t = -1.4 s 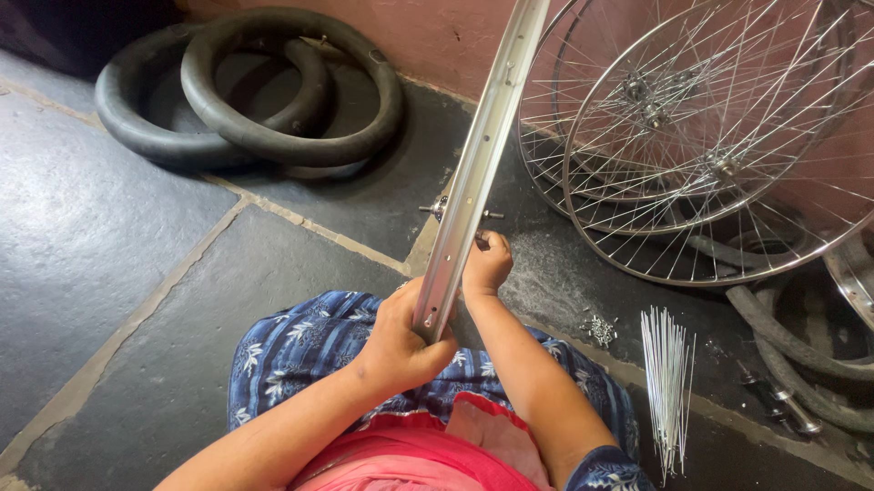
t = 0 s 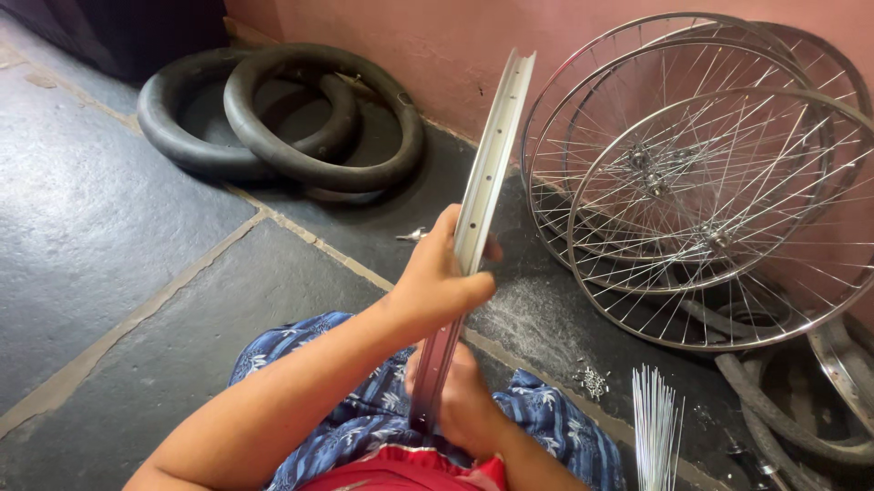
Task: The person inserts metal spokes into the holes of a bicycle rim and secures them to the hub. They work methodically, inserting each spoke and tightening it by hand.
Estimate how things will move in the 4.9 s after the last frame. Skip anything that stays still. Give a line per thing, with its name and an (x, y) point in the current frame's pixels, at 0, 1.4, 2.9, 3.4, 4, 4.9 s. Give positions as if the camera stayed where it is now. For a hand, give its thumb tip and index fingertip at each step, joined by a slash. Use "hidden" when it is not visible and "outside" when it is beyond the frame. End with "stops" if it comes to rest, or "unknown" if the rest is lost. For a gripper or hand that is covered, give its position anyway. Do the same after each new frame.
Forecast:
partly laced silver bicycle rim with hub: (471, 235) (514, 243) (494, 233) (515, 234) (522, 244) (527, 244)
small metal spoke nipple: hidden hidden hidden (542, 325) (489, 317) hidden
left hand: (483, 284)/(486, 235) (503, 349)/(486, 290) (474, 346)/(477, 298) (497, 335)/(492, 306) (519, 338)/(508, 309) (517, 343)/(512, 310)
right hand: (426, 342)/(419, 343) (488, 313)/(466, 304) (562, 377)/(563, 376) (548, 333)/(548, 322) (497, 326)/(511, 315) (508, 345)/(497, 323)

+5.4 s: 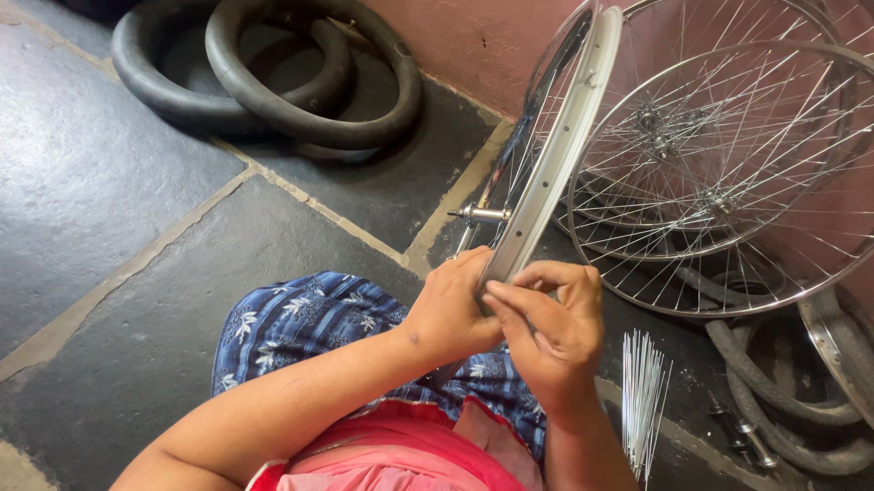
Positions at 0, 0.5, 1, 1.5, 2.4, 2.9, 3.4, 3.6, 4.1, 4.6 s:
partly laced silver bicycle rim with hub: (529, 207) (522, 208) (519, 208) (517, 210) (496, 209) (462, 207) (482, 180) (494, 197) (524, 209) (526, 218)
small metal spoke nipple: hidden (485, 295) (481, 298) (477, 301) (450, 307) (407, 292) hidden hidden hidden hidden
left hand: (514, 307)/(511, 274) (503, 314)/(501, 281) (498, 314)/(495, 284) (498, 316)/(494, 287) (467, 322)/(471, 288) (425, 309)/(431, 278) (471, 231)/(469, 174) (444, 333)/(455, 297) (487, 289)/(492, 249) (494, 311)/(470, 281)
right hand: (487, 299)/(495, 283) (474, 305)/(495, 292) (471, 315)/(479, 294) (473, 310)/(484, 298) (539, 277)/(544, 277) (454, 248)/(468, 256) (460, 278)/(450, 274) (464, 279)/(457, 278) (500, 287)/(490, 276) (506, 269)/(491, 262)

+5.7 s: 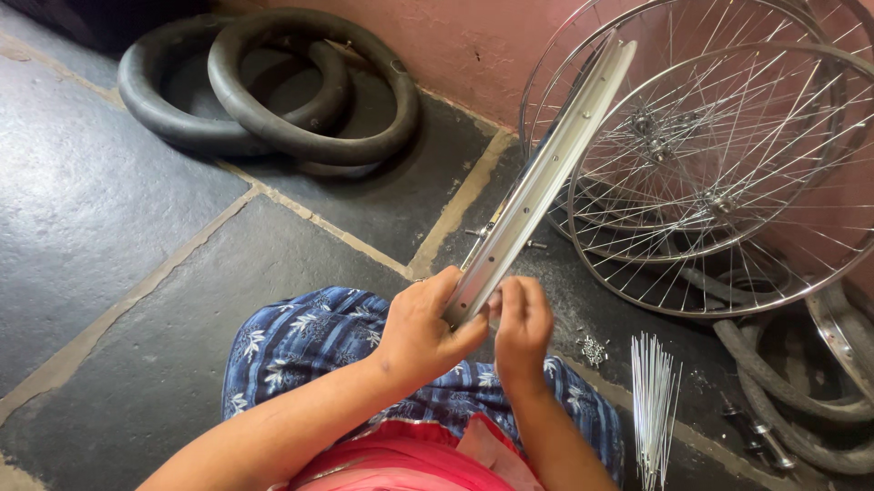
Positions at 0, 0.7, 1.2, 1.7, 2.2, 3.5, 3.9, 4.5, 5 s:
partly laced silver bicycle rim with hub: (516, 225) (527, 231) (537, 235) (524, 231) (521, 235) (440, 208) (427, 185) (465, 196) (498, 205)
small metal spoke nipple: hidden hidden hidden hidden hidden hidden hidden (546, 289) (488, 279)
left hand: (484, 313)/(462, 297) (499, 329)/(468, 306) (503, 337)/(469, 311) (489, 328)/(458, 303) (466, 349)/(485, 294) (401, 330)/(417, 292) (368, 247)/(384, 213) (466, 270)/(465, 234) (501, 294)/(506, 262)
right hand: (507, 283)/(500, 280) (464, 299)/(481, 275) (462, 308)/(475, 290) (458, 308)/(469, 290) (483, 289)/(493, 263) (568, 361)/(580, 345) (578, 345)/(584, 349) (552, 295)/(552, 287) (486, 279)/(496, 269)

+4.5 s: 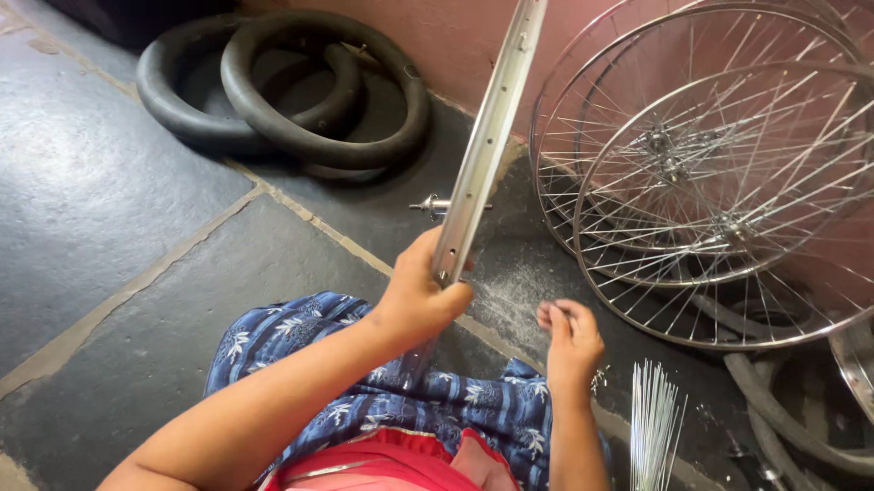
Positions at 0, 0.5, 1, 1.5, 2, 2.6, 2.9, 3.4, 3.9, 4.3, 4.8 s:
partly laced silver bicycle rim with hub: (464, 207) (497, 219) (497, 219) (495, 221) (494, 221) (493, 221) (491, 223) (494, 224) (501, 229) stops
small metal spoke nipple: (549, 306) (478, 296) (478, 304) (472, 308) hidden hidden hidden (460, 314) (461, 338) (464, 339) (463, 321)
left hand: (461, 284)/(462, 247) (495, 311)/(501, 278) (488, 318)/(494, 282) (486, 328)/(492, 286) (484, 321)/(483, 292) (483, 321)/(475, 295) (481, 322)/(484, 293) (477, 325)/(481, 295) (464, 358)/(475, 327) (467, 357)/(474, 327) (471, 339)/(478, 315)
right hand: (554, 312)/(555, 305) (476, 297)/(486, 287) (462, 314)/(491, 288) (463, 323)/(492, 295) (466, 313)/(503, 290) (459, 310)/(491, 300) (458, 316)/(480, 309) (450, 322)/(491, 309) (581, 176)/(596, 151) (577, 150)/(573, 135) (568, 227)/(589, 198)

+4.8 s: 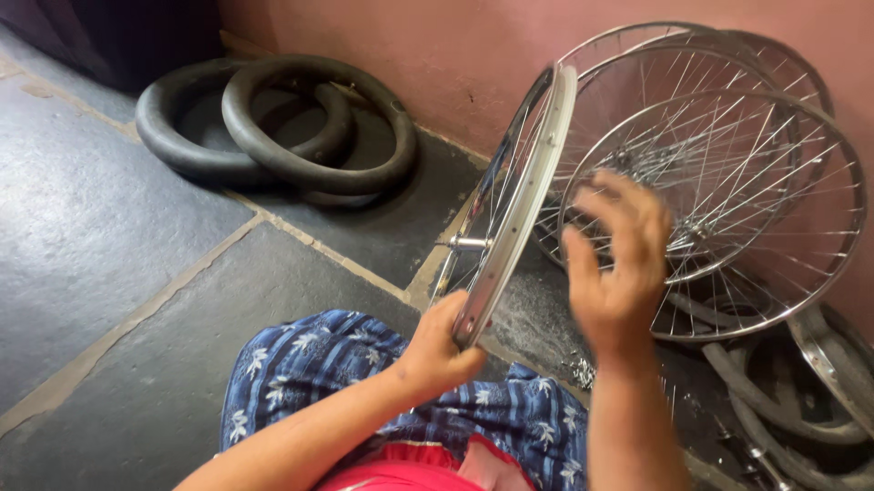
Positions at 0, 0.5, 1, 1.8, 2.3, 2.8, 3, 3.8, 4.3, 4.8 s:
partly laced silver bicycle rim with hub: (497, 235) (489, 240) (480, 244) (431, 239) (416, 231) (412, 227) (407, 228) (446, 248) (419, 223) (404, 216)
small metal spoke nipple: (467, 327) (466, 319) (464, 308) hidden hidden hidden hidden hidden hidden hidden
left hand: (475, 345)/(481, 321) (484, 313)/(484, 281) (479, 322)/(477, 291) (429, 265)/(434, 231) (434, 245)/(429, 241) (420, 244)/(407, 238) (424, 251)/(410, 243) (419, 236)/(412, 241) (418, 229)/(414, 227) (418, 223)/(415, 225)
right hand: (560, 229)/(577, 201) (459, 306)/(466, 296) (448, 309)/(471, 289) (366, 363)/(381, 289) (341, 426)/(349, 387) (377, 391)/(370, 383) (412, 364)/(389, 356) (442, 364)/(428, 264) (375, 418)/(371, 413) (396, 362)/(374, 352)

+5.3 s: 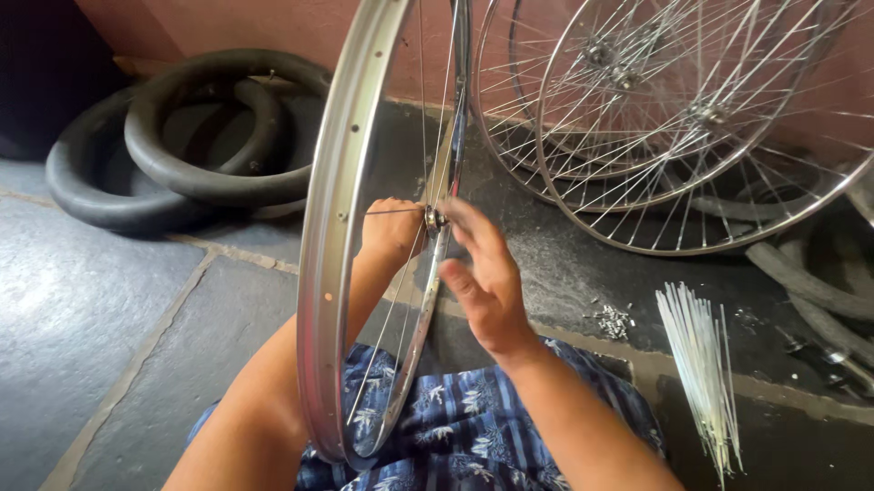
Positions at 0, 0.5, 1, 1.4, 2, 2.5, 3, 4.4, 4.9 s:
partly laced silver bicycle rim with hub: (407, 218) (400, 226) (382, 220) (378, 209) (369, 211) (338, 211) (338, 212) (371, 233) (374, 228)
left hand: (416, 224)/(414, 226) (398, 224)/(396, 226) (400, 222)/(397, 220) (387, 208)/(384, 210) (400, 223)/(391, 219) (380, 218)/(378, 218) (387, 217)/(380, 222) (395, 234)/(392, 235) (394, 228)/(393, 232)
right hand: (446, 271)/(453, 210) (334, 443)/(313, 346) (368, 459)/(367, 452) (388, 382)/(397, 393) (584, 362)/(575, 350) (661, 368)/(744, 373) (703, 381)/(708, 380) (426, 290)/(429, 287) (412, 241)/(414, 195)

